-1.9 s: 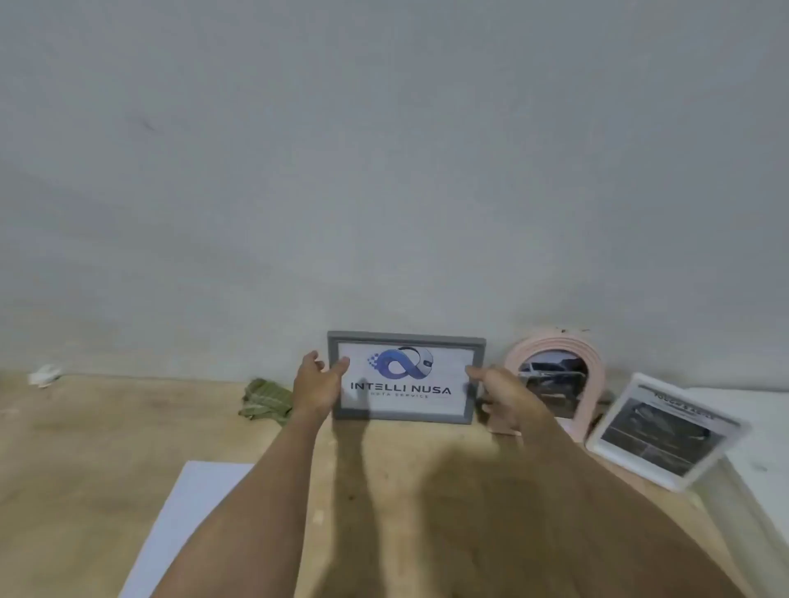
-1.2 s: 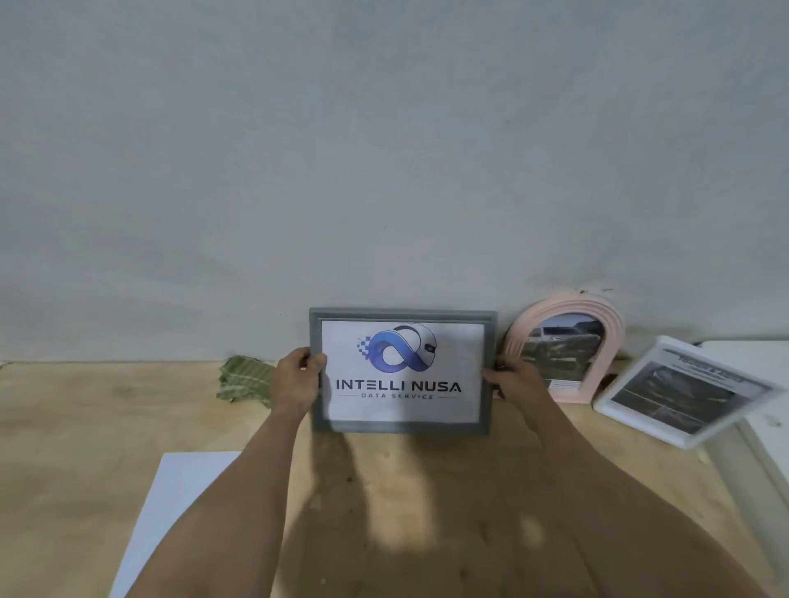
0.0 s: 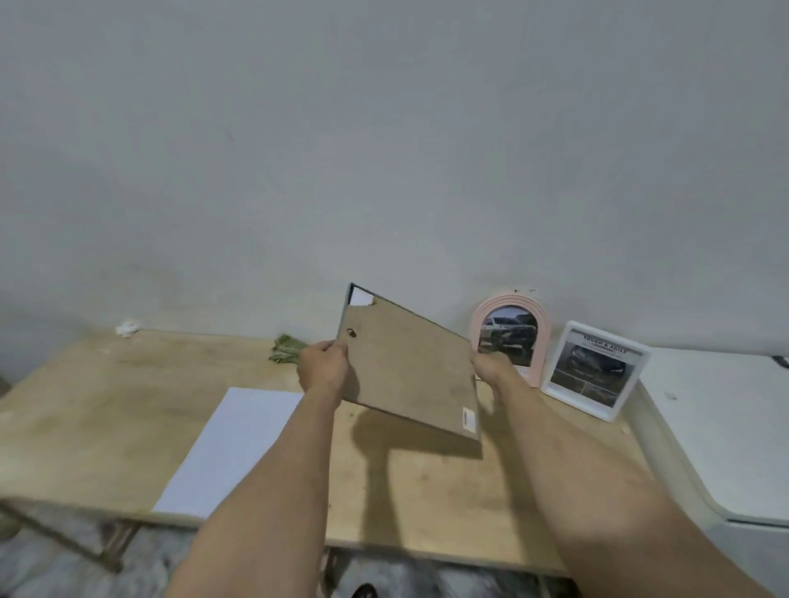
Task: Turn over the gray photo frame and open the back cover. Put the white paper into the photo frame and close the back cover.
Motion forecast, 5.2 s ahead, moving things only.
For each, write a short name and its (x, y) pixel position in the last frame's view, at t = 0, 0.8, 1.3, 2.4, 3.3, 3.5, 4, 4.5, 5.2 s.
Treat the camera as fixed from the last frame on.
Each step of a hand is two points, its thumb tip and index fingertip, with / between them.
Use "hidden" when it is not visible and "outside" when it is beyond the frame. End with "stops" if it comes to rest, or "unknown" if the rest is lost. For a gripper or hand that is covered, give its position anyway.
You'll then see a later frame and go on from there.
gray photo frame: (408, 364) (387, 448) (382, 479) stops
brown back cover: (408, 364) (387, 448) (382, 478) (385, 476) (469, 442) (512, 450) (557, 485) (561, 497) (561, 497)
white paper with light logo print: (361, 297) (334, 394) (332, 423) hidden (376, 470) stops
left hand: (340, 347)/(347, 352) (309, 442)/(310, 439) (309, 465)/(310, 469) (341, 409)/(334, 428) (394, 424)/(394, 417) (428, 438)/(442, 420) (485, 476)/(495, 472) (434, 452)/(433, 445) (333, 460)/(313, 458)
right hand: (460, 353)/(470, 363) (457, 455)/(455, 463) (455, 482)/(449, 488) (409, 525)/(455, 476) (544, 447)/(538, 446) (595, 459)/(589, 460) (643, 497)/(633, 495) (580, 464)/(577, 475) (450, 490)/(445, 482)

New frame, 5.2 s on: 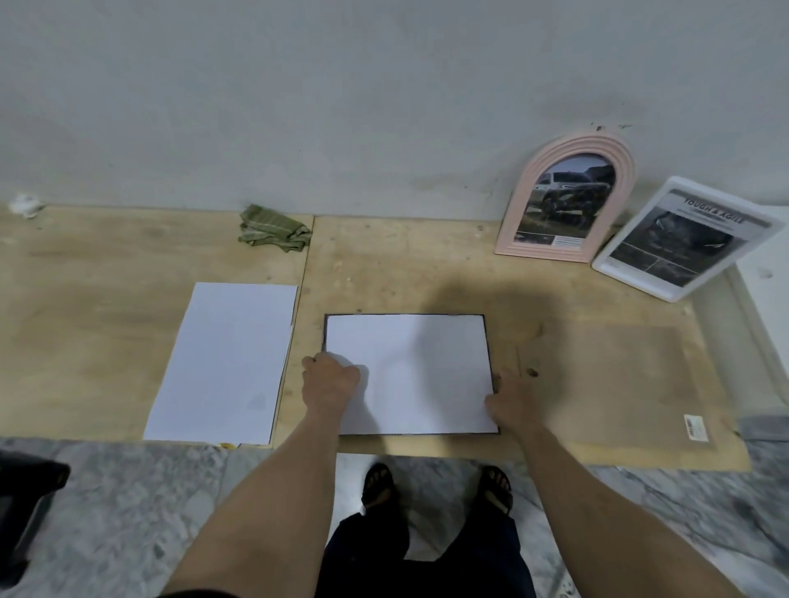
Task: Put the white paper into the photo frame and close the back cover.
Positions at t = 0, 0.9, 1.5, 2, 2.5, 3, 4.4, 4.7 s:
white paper with light logo print: (408, 374) (399, 373) (221, 352) (84, 346) (93, 343) stops
white paper with dark logo print: (226, 361) (226, 361) (226, 361) (226, 361) (226, 361) (226, 361) (217, 364) (232, 330)
left hand: (351, 369)/(326, 365) (327, 348)/(314, 354) (151, 422)/(139, 432) (41, 424)/(25, 431) (37, 418)/(34, 421) (116, 419)/(122, 440) (153, 439)/(150, 448) (154, 402)/(148, 410)
right hand: (495, 400)/(487, 389) (482, 354)/(484, 348) (293, 295)/(301, 296) (134, 274)/(132, 268) (131, 278)/(138, 274) (206, 272)/(212, 271) (235, 292)/(238, 281) (272, 269)/(283, 263)

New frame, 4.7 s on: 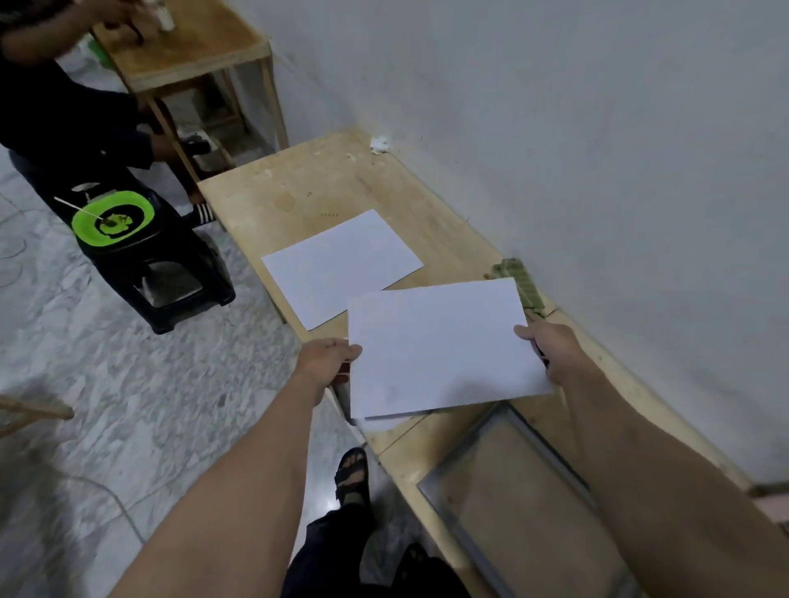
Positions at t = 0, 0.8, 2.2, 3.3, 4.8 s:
brown back cover: outside outside outside outside (554, 531)
white paper with dark logo print: (444, 348) (529, 517) (533, 529) (581, 575) (532, 427)
left hand: (360, 350)/(353, 351) (488, 444)/(491, 445) (509, 445)/(510, 454) outside (473, 457)/(476, 438)
right hand: (515, 333)/(534, 341) outside outside outside outside

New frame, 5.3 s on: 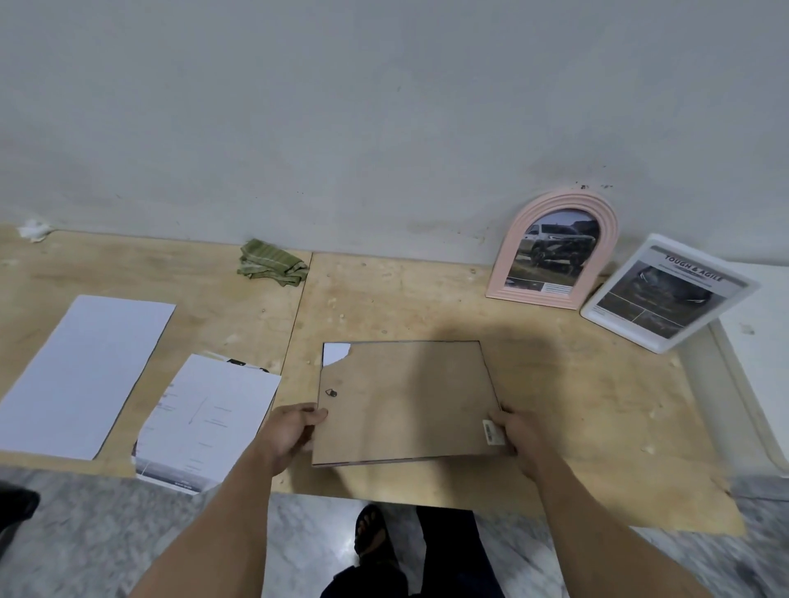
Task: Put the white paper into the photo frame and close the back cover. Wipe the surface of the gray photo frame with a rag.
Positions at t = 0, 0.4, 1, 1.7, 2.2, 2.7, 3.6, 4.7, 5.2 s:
gray photo frame: (409, 401) (413, 392) (423, 380) (399, 212) (341, 270) (267, 338) (243, 386) (340, 385) (340, 380)
brown back cover: (409, 401) (414, 393) (426, 383) (383, 190) hidden hidden hidden hidden hidden
white paper with dark logo print: (335, 353) (342, 342) (350, 331) (343, 305) (335, 276) (251, 349) (231, 374) (338, 383) (336, 376)
green rag: (271, 264) (271, 264) (271, 264) (271, 264) hidden hidden (266, 264) (392, 358) (393, 345)
left hand: (323, 417)/(328, 416) (329, 412)/(340, 404) (346, 419)/(345, 385) (450, 185)/(435, 219) (263, 263)/(266, 272) (135, 361)/(149, 364) (156, 383)/(166, 381) (267, 369)/(272, 367) (266, 365)/(274, 362)
right hand: (486, 413)/(482, 411) (483, 444)/(483, 415) (498, 399)/(494, 404) (444, 251)/(447, 247) (300, 299)/(317, 266) (378, 272)/(370, 296) (272, 256)/(276, 253) (417, 385)/(386, 357) (404, 354)/(378, 328)

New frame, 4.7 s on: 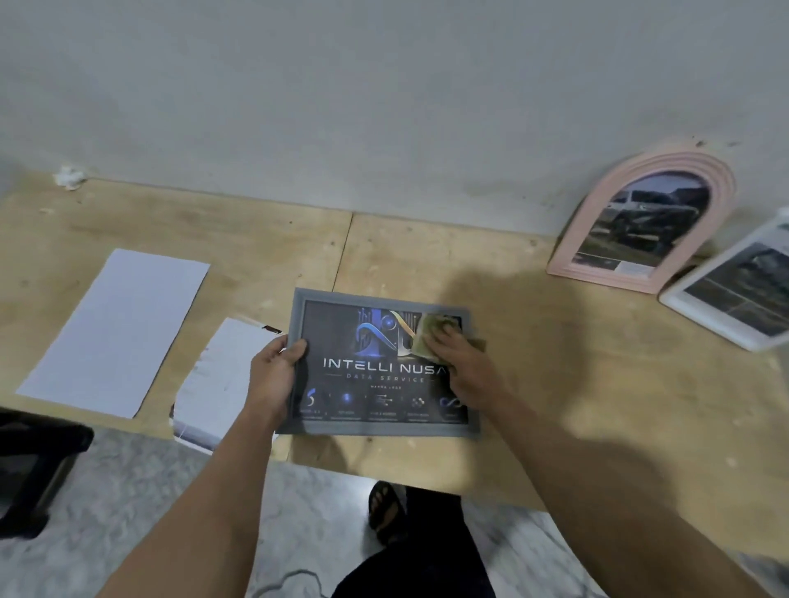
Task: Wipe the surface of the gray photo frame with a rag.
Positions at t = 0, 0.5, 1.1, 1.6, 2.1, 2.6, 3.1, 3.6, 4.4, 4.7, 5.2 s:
gray photo frame: (381, 364) (380, 357) (384, 362) (401, 251) (474, 122) outside outside outside outside outside outside
white paper with dark logo print: (381, 364) (380, 357) (384, 362) (401, 251) (474, 122) outside outside outside outside outside outside
green rag: (435, 337) (436, 322) (430, 400) (381, 355) (406, 32) hidden (489, 89) hidden hidden (749, 41) outside
left hand: (305, 343)/(311, 341) (304, 338)/(312, 335) (306, 341)/(315, 338) (285, 229)/(295, 226) (262, 76)/(280, 67) outside outside outside outside outside outside
right hand: (464, 370)/(431, 336) (454, 337)/(427, 306) (447, 397)/(407, 378) (433, 370)/(370, 350) (456, 147)/(371, 78) unknown

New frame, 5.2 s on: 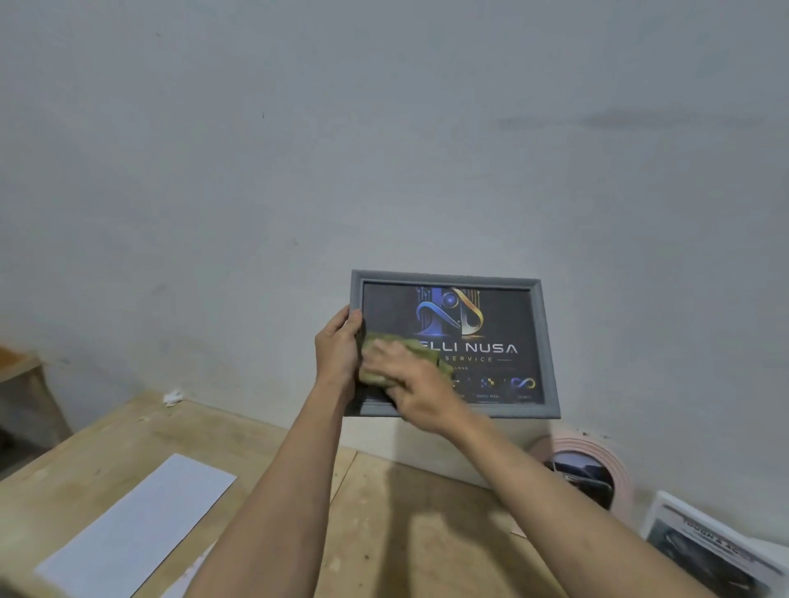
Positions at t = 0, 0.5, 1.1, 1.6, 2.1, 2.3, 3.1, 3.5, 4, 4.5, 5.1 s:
gray photo frame: (450, 344) (421, 350) (440, 350) (459, 349) (461, 324) (440, 318) (442, 306) (433, 312) (430, 329) (434, 339) (389, 313)
white paper with dark logo print: (450, 344) (421, 350) (440, 350) (459, 349) (461, 324) (440, 318) (442, 306) (433, 312) (430, 329) (434, 339) (389, 313)
green rag: (397, 359) (489, 351) (380, 398) (454, 307) (373, 292) (361, 372) (467, 267) (455, 284) (394, 399) (348, 366) (342, 326)
left hand: (362, 314)/(372, 308) (331, 327)/(344, 325) (347, 317)/(359, 323) (359, 318)/(374, 325) (364, 291)/(376, 292) (342, 294)/(356, 303) (338, 277)/(357, 289) (326, 278)/(345, 289) (323, 300)/(339, 309) (314, 283)/(321, 308) (260, 292)/(286, 316)
right hand: (392, 387)/(364, 362) (495, 345)/(475, 323) (381, 415)/(351, 402) (463, 313)/(457, 291) (399, 318)/(372, 288) (390, 375)/(357, 367) (514, 283)/(474, 261) (505, 299)/(461, 276) (433, 386)/(393, 378) (371, 381)/(330, 379) (382, 327)/(344, 319)

